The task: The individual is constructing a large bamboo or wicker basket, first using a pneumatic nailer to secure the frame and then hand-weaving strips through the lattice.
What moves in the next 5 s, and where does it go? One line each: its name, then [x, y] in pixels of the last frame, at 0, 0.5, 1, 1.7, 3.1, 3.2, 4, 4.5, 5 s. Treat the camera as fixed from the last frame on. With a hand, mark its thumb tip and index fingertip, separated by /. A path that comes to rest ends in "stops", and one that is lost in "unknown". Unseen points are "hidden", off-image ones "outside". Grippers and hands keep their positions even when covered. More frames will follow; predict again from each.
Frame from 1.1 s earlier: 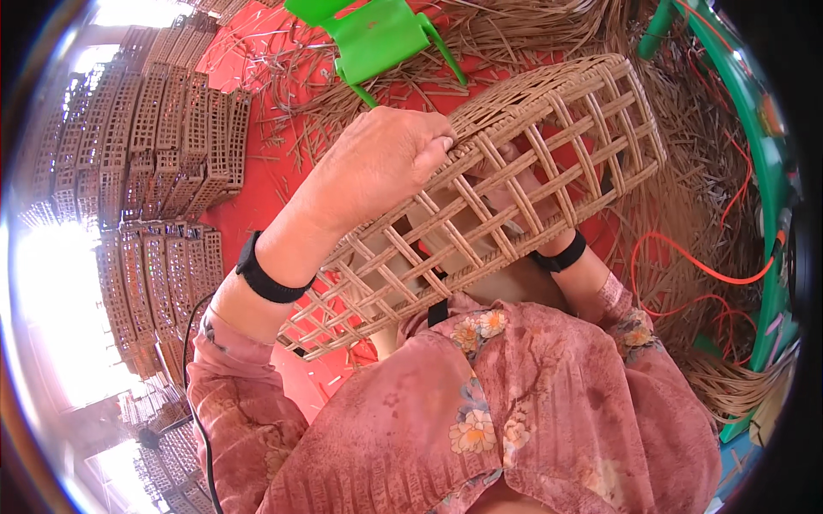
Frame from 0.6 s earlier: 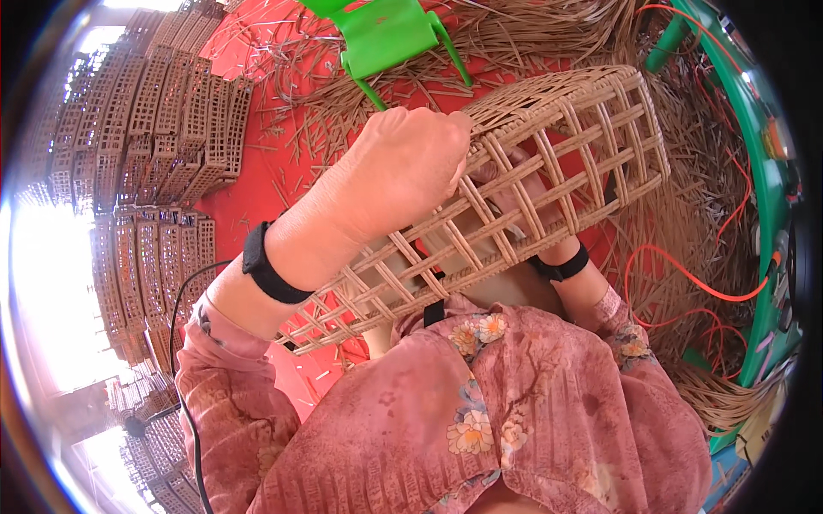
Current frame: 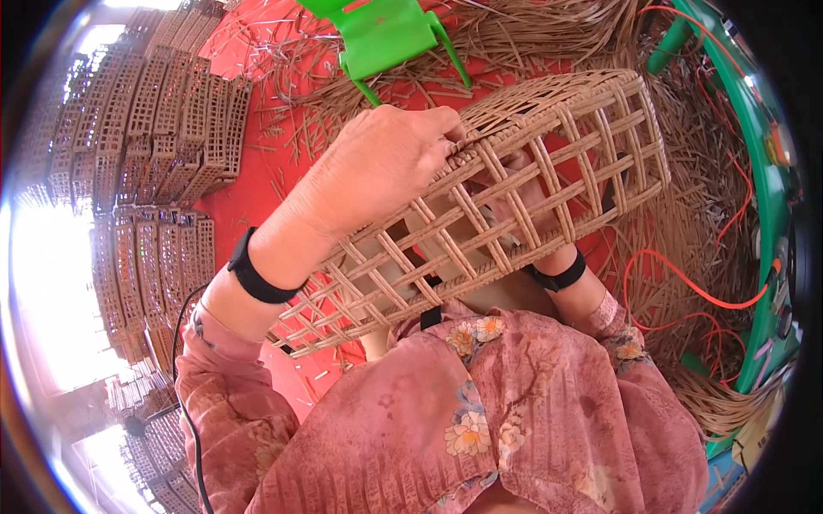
large woven lattice basket: [484, 212] [463, 214] [461, 217] [467, 211] [477, 211] stops
left hand: [444, 147]/[448, 136] [458, 158]/[468, 150] [480, 150]/[486, 147] [469, 144]/[477, 121] [449, 156]/[453, 135] [452, 155]/[450, 133] [441, 158]/[432, 140] [459, 170]/[460, 152] [451, 156]/[466, 134]
right hand: [485, 182]/[471, 146] [495, 170]/[478, 149] [473, 173]/[463, 154] [509, 168]/[503, 150] [497, 192]/[488, 175] [495, 194]/[488, 177] [496, 196]/[487, 170] [494, 191]/[481, 171] [487, 193]/[477, 175]

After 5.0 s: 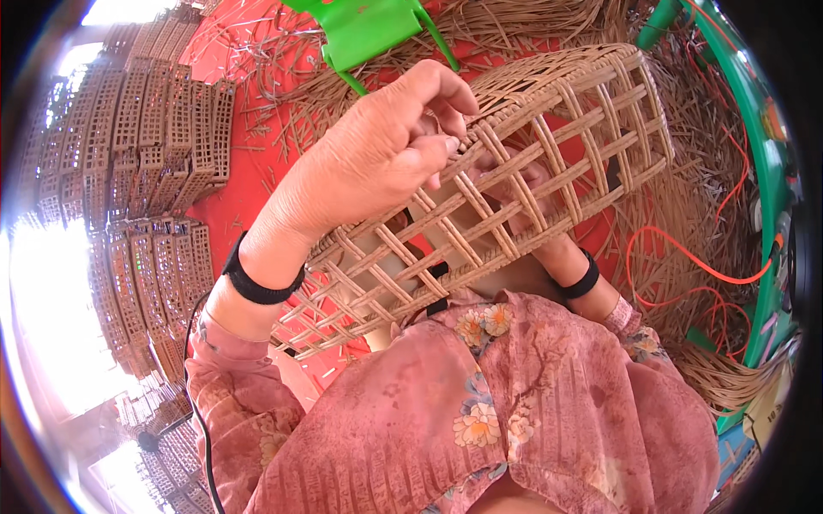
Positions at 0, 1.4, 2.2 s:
large woven lattice basket: [484, 199] [482, 200] [337, 71]
left hand: [448, 142]/[462, 117] [467, 145]/[453, 130] [302, 70]/[275, 21]
right hand: [486, 178]/[474, 159] [489, 183]/[468, 149] [447, 91]/[459, 106]

